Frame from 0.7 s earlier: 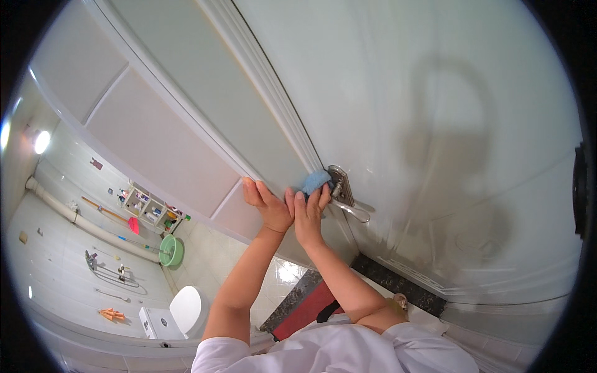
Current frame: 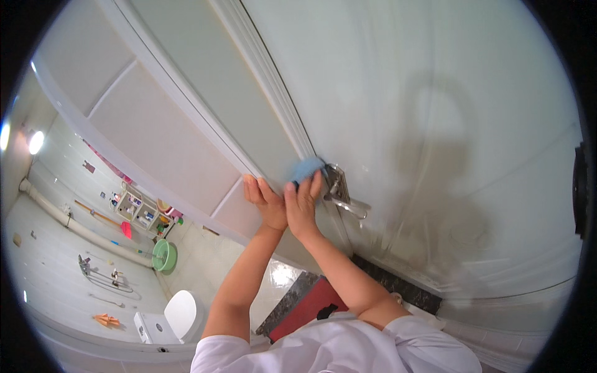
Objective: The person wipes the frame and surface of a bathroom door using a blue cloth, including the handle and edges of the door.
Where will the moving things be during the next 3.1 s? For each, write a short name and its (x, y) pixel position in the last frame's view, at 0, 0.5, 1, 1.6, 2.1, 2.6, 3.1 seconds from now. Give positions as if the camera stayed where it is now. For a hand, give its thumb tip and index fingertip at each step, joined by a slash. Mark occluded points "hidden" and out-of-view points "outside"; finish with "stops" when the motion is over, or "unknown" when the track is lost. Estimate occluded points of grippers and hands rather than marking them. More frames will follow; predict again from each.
blue cloth: (307, 170) (303, 152) (296, 139) (262, 81) outside (296, 133) (314, 220)
left hand: (286, 185)/(259, 177) (285, 193)/(260, 177) (289, 204)/(262, 185) (288, 205)/(261, 185) (290, 206)/(266, 183) (279, 208)/(264, 182) (291, 273)/(287, 255)
right hand: (286, 185)/(308, 167) (286, 174)/(299, 149) (283, 161)/(289, 135) (251, 109)/(258, 81) (203, 4)/outside (278, 156)/(289, 135) (313, 221)/(318, 213)

